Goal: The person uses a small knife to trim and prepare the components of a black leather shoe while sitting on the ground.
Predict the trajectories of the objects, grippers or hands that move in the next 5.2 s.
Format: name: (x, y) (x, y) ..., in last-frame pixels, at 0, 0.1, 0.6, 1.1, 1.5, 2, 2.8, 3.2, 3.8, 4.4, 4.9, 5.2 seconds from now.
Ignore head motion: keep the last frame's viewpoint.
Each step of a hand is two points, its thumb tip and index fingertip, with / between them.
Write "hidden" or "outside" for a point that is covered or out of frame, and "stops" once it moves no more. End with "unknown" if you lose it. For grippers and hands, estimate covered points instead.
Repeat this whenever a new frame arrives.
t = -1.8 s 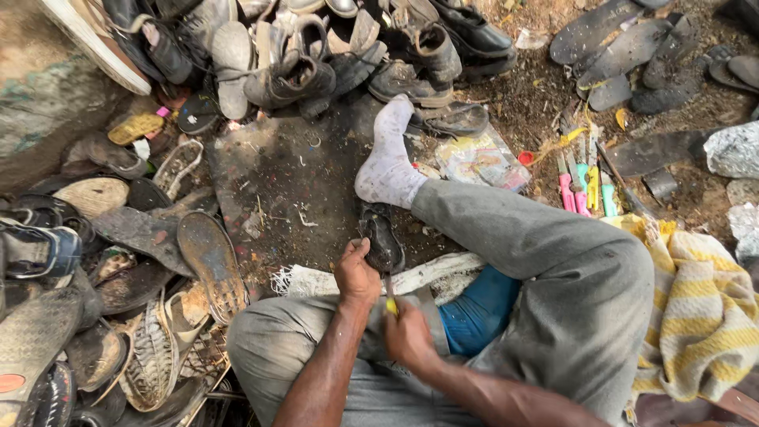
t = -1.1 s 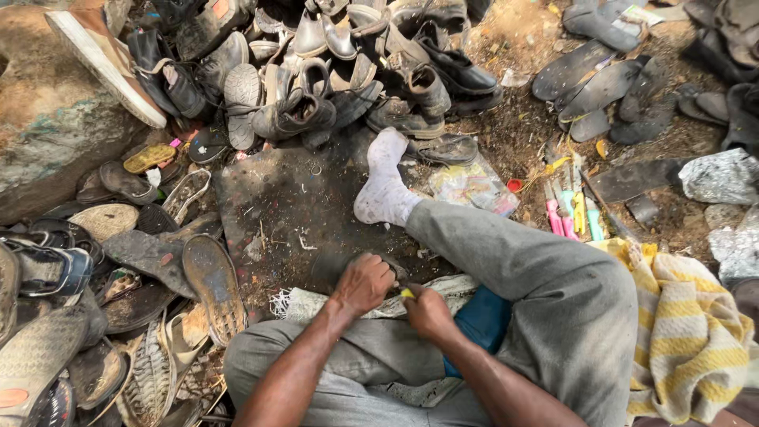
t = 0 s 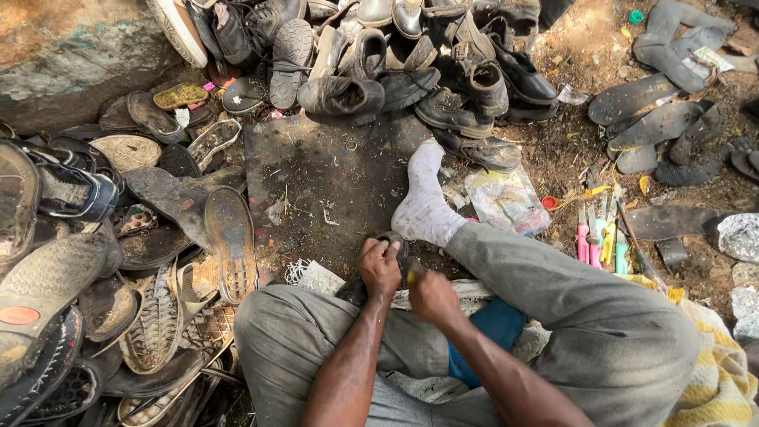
small knife with yellow handle: (412, 275) (403, 295) (397, 264) (398, 302) (394, 309) (415, 299) (405, 263) (404, 262) (438, 274) (418, 281) (405, 292) (402, 287)
black leather shoe with strap: (377, 263) (375, 258) (369, 242) (372, 246) (371, 247) (376, 236) (333, 239) (361, 232) (305, 281) (377, 237) (357, 242) (281, 226)
left hand: (394, 242)/(387, 247) (390, 239)/(384, 246) (369, 223)/(371, 231) (356, 217)/(359, 217) (372, 267)/(360, 260) (389, 255)/(388, 254) (368, 256)/(357, 261) (377, 257)/(367, 268) (343, 288)/(337, 290) (409, 266)/(385, 255) (377, 260)/(356, 250) (288, 224)/(273, 231)
right hand: (409, 281)/(411, 281) (408, 301)/(410, 299) (404, 276)/(401, 268) (401, 309)/(398, 297) (401, 318)/(396, 307) (417, 311)/(416, 298) (416, 281)/(411, 256) (408, 273)/(400, 257) (457, 302)/(445, 283) (426, 291)/(422, 271) (416, 303)/(406, 278) (417, 300)/(412, 286)

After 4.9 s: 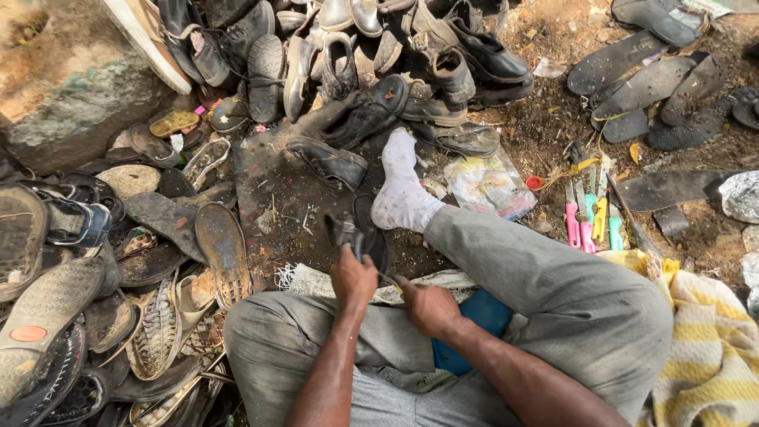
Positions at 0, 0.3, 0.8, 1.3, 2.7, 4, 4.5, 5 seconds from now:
small knife with yellow handle: (396, 285) (397, 280) (405, 285) (424, 253) (403, 279) (378, 265) (396, 270) (395, 268)
black leather shoe with strap: (349, 240) (268, 231) hidden hidden hidden hidden hidden hidden
black shoe sole: (372, 235) (372, 235) (271, 229) (187, 225) (191, 124) stops
dusty black lace-up shoe: (328, 163) (328, 163) (328, 163) (328, 163) (350, 229) (363, 228) (381, 227) (394, 230)
left hand: (369, 256)/(350, 248) (275, 229)/(262, 236) (393, 206)/(369, 198) (212, 238)/(210, 225) (354, 238)/(351, 236) (369, 240)/(364, 238) (394, 240)/(394, 239) (393, 233)/(398, 233)
right hand: (408, 296)/(397, 271) (412, 292)/(408, 278) (417, 298)/(414, 287) (432, 270)/(433, 253) (411, 293)/(412, 269) (384, 273)/(386, 259) (398, 282)/(399, 269) (396, 283)/(401, 270)

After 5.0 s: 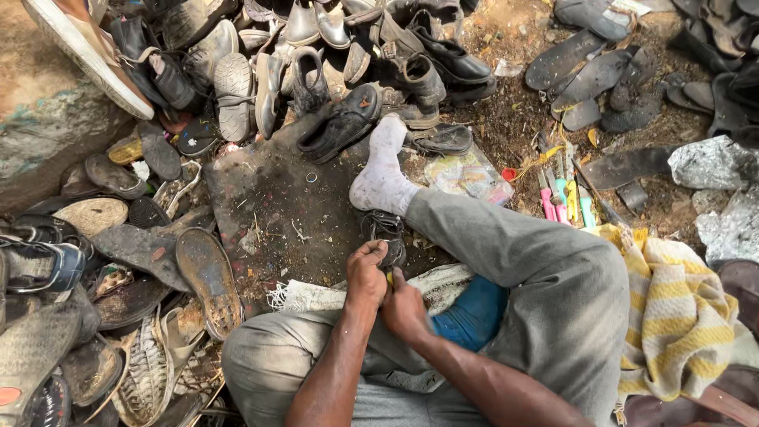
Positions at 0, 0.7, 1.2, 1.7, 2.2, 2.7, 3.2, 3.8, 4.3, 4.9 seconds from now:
small knife with yellow handle: (389, 275) (410, 287) (448, 261) (379, 232) (407, 186) (512, 195) (415, 259) (410, 238) (395, 257) (404, 261)
dusty black lace-up shoe: (384, 237) (405, 236) (358, 252) (341, 247) (332, 243) (342, 249) (348, 246) (340, 243) (349, 241) (359, 244)
left hand: (383, 242)/(388, 241) (394, 258)/(398, 261) (404, 276)/(405, 273) (393, 282)/(390, 283) (375, 264)/(377, 255) (387, 229)/(389, 233) (386, 227)/(383, 226) (388, 229)/(385, 226) (377, 226)/(378, 226) (373, 217)/(373, 219)
right hand: (392, 290)/(395, 276) (408, 299)/(412, 287) (449, 275)/(452, 263) (384, 253)/(402, 248) (415, 205)/(431, 205) (484, 219)/(482, 218) (424, 268)/(426, 260) (422, 243)/(418, 236) (400, 264)/(402, 260) (403, 269)/(406, 261)

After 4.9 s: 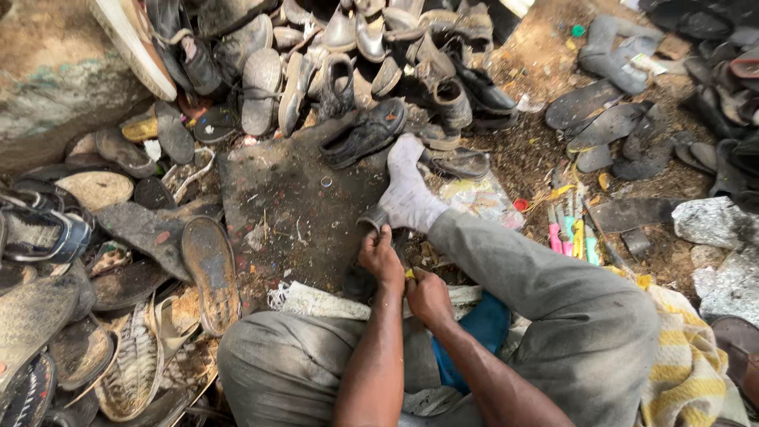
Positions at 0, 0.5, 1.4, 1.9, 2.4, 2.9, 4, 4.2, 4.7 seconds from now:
small knife with yellow handle: (408, 273) (396, 258) (391, 311) (406, 280) (396, 298) (423, 269) (396, 262) (410, 278) (409, 286)
dusty black lace-up shoe: (370, 251) (378, 250) (376, 227) (379, 230) (379, 245) (364, 245) (357, 247) (358, 260) (357, 291)
left hand: (383, 226)/(382, 227) (388, 247)/(381, 249) (392, 247)/(372, 234) (401, 230)/(381, 232) (379, 227)/(376, 240) (366, 234)/(343, 212) (362, 234)/(362, 235) (361, 243)/(360, 242) (363, 276)/(359, 275)
right hand: (408, 281)/(410, 273) (397, 274)/(396, 270) (396, 315)/(392, 315) (407, 289)/(404, 292) (398, 312)/(402, 307) (427, 284)/(428, 266) (396, 261)/(406, 285) (416, 286)/(415, 292) (421, 297)/(405, 286)

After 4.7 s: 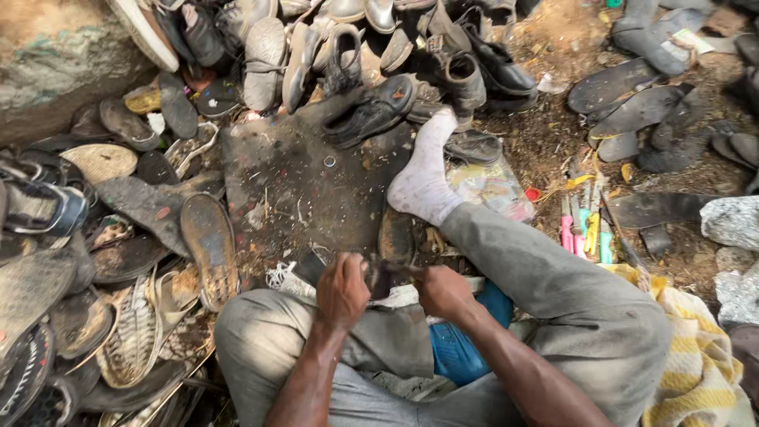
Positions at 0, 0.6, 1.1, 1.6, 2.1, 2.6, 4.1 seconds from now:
small knife with yellow handle: (410, 270) (432, 278) (459, 262) (456, 273) (442, 272) (441, 271) (381, 232)
dusty black lace-up shoe: (356, 273) (401, 118) hidden hidden hidden hidden hidden
worn dark brown shoe sole: (396, 237) (407, 234) (414, 231) (272, 227) hidden hidden hidden
black leather lace-up shoe with orange spot: (370, 113) (370, 113) (370, 113) (370, 113) (381, 107) (366, 208) (365, 199)
left hand: (363, 258)/(359, 257) (387, 176)/(375, 168) (414, 236)/(397, 242) (233, 251)/(236, 255) (366, 136)/(353, 116) (351, 239)/(352, 231) (368, 234)/(365, 237)
right hand: (422, 282)/(406, 269) (451, 301)/(447, 291) (468, 282)/(467, 259) (466, 295)/(462, 274) (451, 289)/(450, 272) (449, 291)/(450, 271) (387, 243)/(394, 253)

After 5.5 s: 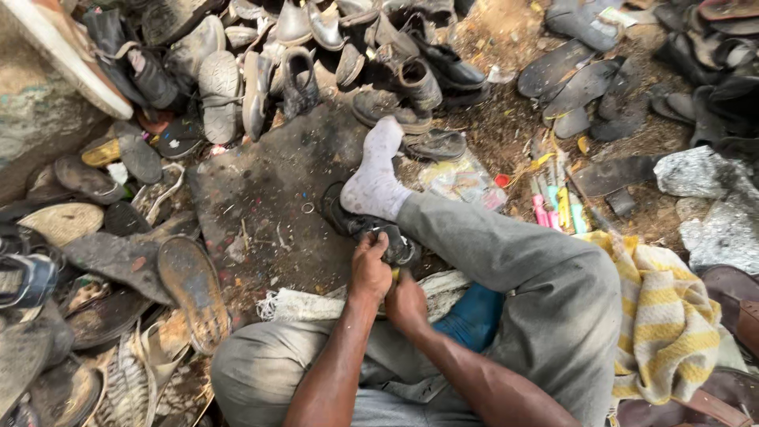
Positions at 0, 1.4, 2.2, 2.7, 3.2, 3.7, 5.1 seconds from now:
small knife with yellow handle: (395, 274) (396, 262) (392, 302) (412, 274) (396, 289) (392, 232) (423, 299)
black leather lace-up shoe with orange spot: (368, 223) (374, 226) (378, 229) (381, 230) (372, 237) (357, 255) (370, 298)
left hand: (382, 230)/(389, 230) (377, 238)/(369, 235) (388, 258)/(368, 246) (391, 227)/(372, 230) (369, 228)/(364, 228) (376, 231)/(353, 214) (346, 288)/(339, 284)
right hand: (395, 283)/(399, 281) (399, 274)/(398, 268) (390, 308)/(391, 312) (411, 278)/(415, 284) (399, 306)/(405, 301) (399, 240)/(403, 240) (439, 306)/(448, 313)

